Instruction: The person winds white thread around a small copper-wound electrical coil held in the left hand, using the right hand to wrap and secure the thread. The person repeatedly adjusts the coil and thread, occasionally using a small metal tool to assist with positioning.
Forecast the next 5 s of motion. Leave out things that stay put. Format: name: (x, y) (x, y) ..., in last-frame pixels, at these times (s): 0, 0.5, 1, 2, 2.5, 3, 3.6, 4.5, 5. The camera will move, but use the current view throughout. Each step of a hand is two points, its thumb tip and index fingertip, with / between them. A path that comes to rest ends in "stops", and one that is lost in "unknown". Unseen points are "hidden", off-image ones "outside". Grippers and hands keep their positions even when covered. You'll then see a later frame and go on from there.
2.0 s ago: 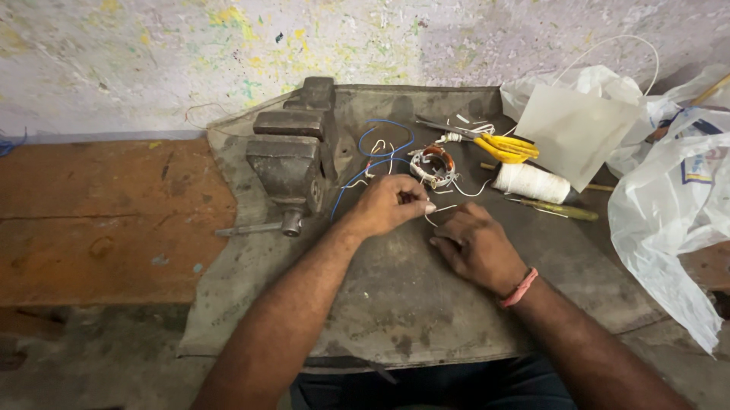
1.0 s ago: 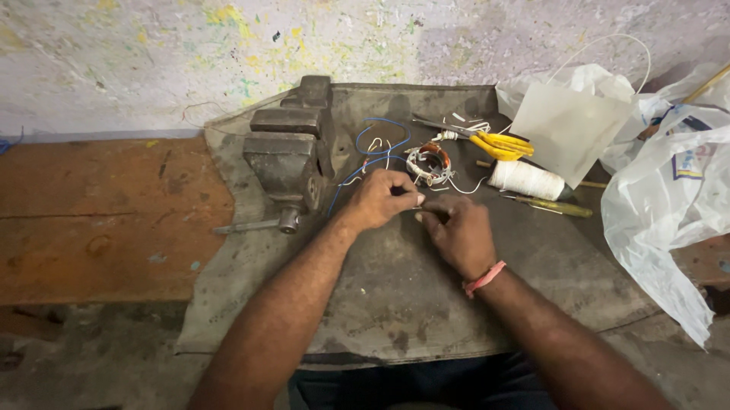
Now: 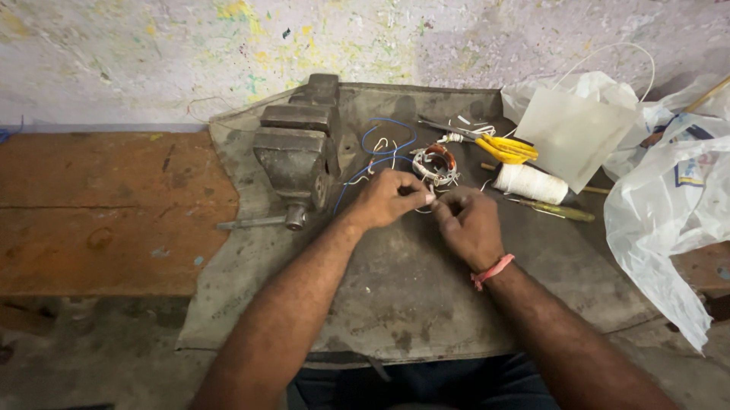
left hand: (428, 198)/(426, 197) (428, 198)/(421, 198) (428, 193)/(420, 199) (420, 187)/(417, 185) stops
right hand: (437, 205)/(441, 206) (423, 213)/(433, 208) (440, 210)/(445, 212) (429, 202)/(436, 204) (426, 192)/(439, 195) (427, 191)/(443, 193) (426, 195)/(438, 191) (433, 191)/(440, 184) (433, 189)/(443, 188)

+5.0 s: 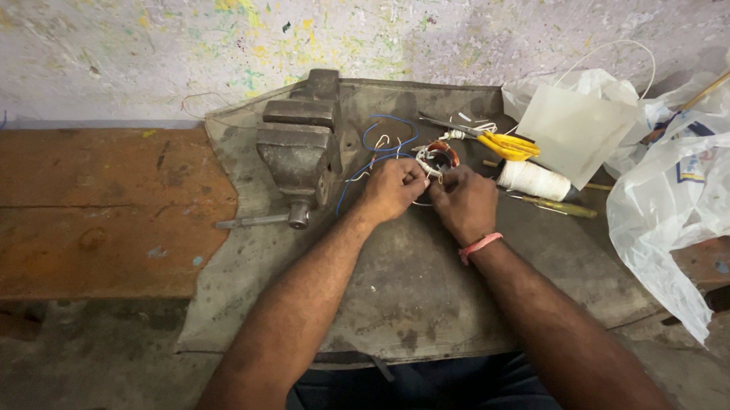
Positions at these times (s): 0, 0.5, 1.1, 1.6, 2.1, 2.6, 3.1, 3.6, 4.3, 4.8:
length of white thread: (423, 203) (423, 201) (443, 205) (441, 200) (446, 190) (440, 181) (449, 146) (451, 141) (450, 145) (453, 150)
left hand: (425, 182)/(419, 184) (423, 182)/(419, 184) (425, 184)/(421, 184) (425, 187)/(425, 179) (426, 185)/(426, 182) (427, 186)/(430, 179) (430, 184)/(432, 181) (430, 173)/(436, 164) (425, 170)/(431, 168) (426, 173)/(427, 169)
right hand: (435, 183)/(444, 182) (430, 186)/(445, 179) (454, 154)/(460, 147) (433, 160)/(437, 161) (462, 109)/(462, 110) (452, 171)/(437, 158) (474, 112)/(472, 95) (460, 109)/(454, 122) (464, 114)/(457, 129) (463, 123)/(459, 132)

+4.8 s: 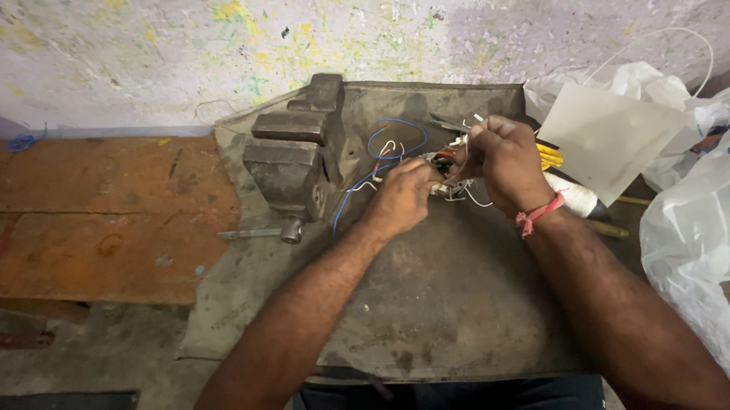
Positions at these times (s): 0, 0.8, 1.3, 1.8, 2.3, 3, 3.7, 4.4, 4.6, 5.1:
length of white thread: (463, 162) (474, 156) (476, 156) (479, 158) (474, 161) (442, 205) (439, 205) (440, 260) (440, 283) (404, 247)
left hand: (434, 185)/(436, 181) (468, 202)/(449, 180) (471, 198)/(466, 182) (446, 182)/(448, 174) (445, 186)/(445, 175) (436, 189)/(451, 183) (416, 183)/(438, 161) (433, 232)/(440, 221) (438, 247)/(441, 239) (394, 245)/(402, 241)
right hand: (475, 132)/(471, 142) (491, 119)/(484, 129) (492, 120)/(485, 129) (495, 122)/(489, 132) (491, 130)/(485, 138) (442, 219)/(438, 219) (430, 243)/(431, 236) (473, 303)/(475, 307) (454, 232)/(449, 213) (433, 238)/(434, 226)

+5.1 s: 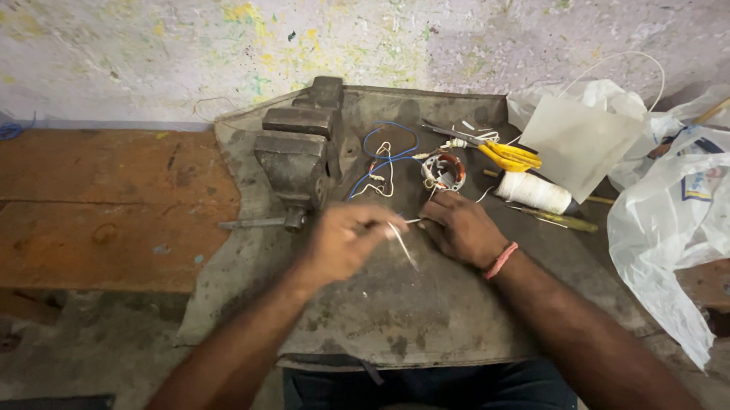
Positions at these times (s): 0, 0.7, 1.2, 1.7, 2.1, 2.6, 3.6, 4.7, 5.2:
length of white thread: (399, 233) (416, 222) (418, 221) (422, 221) (422, 221) (423, 221) (420, 223) (422, 215) (462, 155)
left hand: (393, 228)/(400, 225) (417, 200)/(407, 193) (417, 191)/(416, 189) (421, 194)/(420, 186) (422, 197)/(417, 177) (428, 192)/(422, 176) (436, 191)/(425, 189) (426, 183)/(431, 171) (424, 187)/(437, 175)
right hand: (424, 228)/(425, 217) (428, 231)/(424, 223) (429, 231)/(432, 228) (429, 233)/(431, 228) (431, 232)/(430, 226) (431, 233)/(425, 224) (432, 233)/(419, 224) (444, 183)/(431, 174) (510, 120)/(509, 112)

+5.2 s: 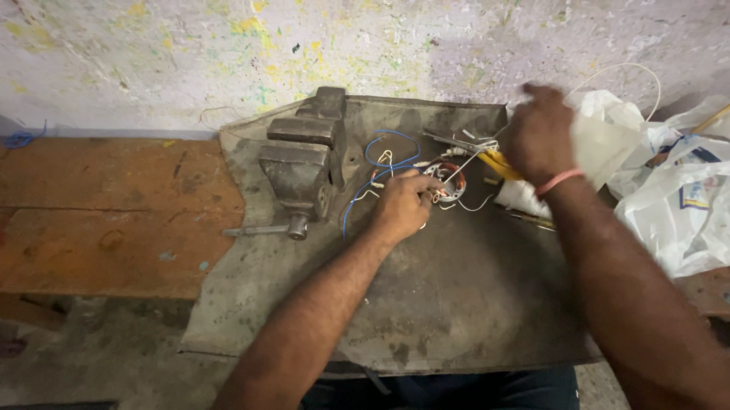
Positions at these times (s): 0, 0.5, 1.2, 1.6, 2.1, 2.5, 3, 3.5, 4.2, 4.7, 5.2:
length of white thread: (465, 163) (433, 201) (472, 163) (467, 181) (451, 201) (440, 201) (442, 207) (444, 209) (452, 227) (435, 234) (432, 225)
left hand: (427, 194)/(441, 183) (427, 192)/(437, 184) (433, 195)/(442, 183) (429, 191)/(436, 187) (427, 191)/(431, 188) (429, 196)/(440, 185) (436, 188)/(442, 173) (416, 187)/(429, 150) (433, 234)/(438, 224) (436, 217)/(435, 218) (435, 217)/(432, 223)
right hand: (514, 129)/(513, 121) (451, 190)/(446, 186) (491, 129)/(485, 139) (484, 138)/(481, 151) (473, 184)/(470, 192) (419, 224)/(425, 226) (417, 228)/(416, 222) (417, 237)/(420, 237) (495, 225)/(488, 216) (453, 238)/(445, 214) (449, 265)/(429, 238)

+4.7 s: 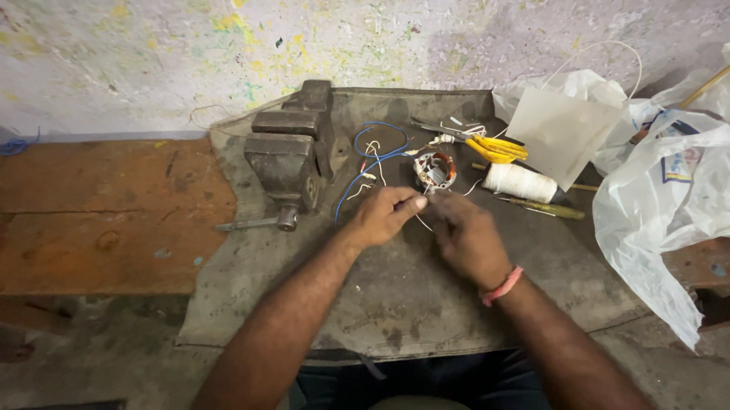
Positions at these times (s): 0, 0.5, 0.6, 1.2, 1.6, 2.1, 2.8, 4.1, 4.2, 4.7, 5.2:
length of white thread: (421, 219) (418, 210) (417, 210) (425, 234) (422, 231) (403, 232) (407, 237) (414, 242) stops
left hand: (422, 203)/(422, 204) (421, 203)/(419, 209) (420, 204)/(420, 207) (417, 214)/(419, 212) (408, 200)/(410, 194) (399, 186)/(396, 186) (400, 205)/(397, 202) (417, 186)/(413, 185) (418, 184)/(413, 183) (420, 186)/(415, 178) (420, 185)/(416, 178)
right hand: (438, 221)/(429, 197) (436, 248)/(414, 222) (437, 250)/(416, 225) (426, 197)/(430, 197) stops

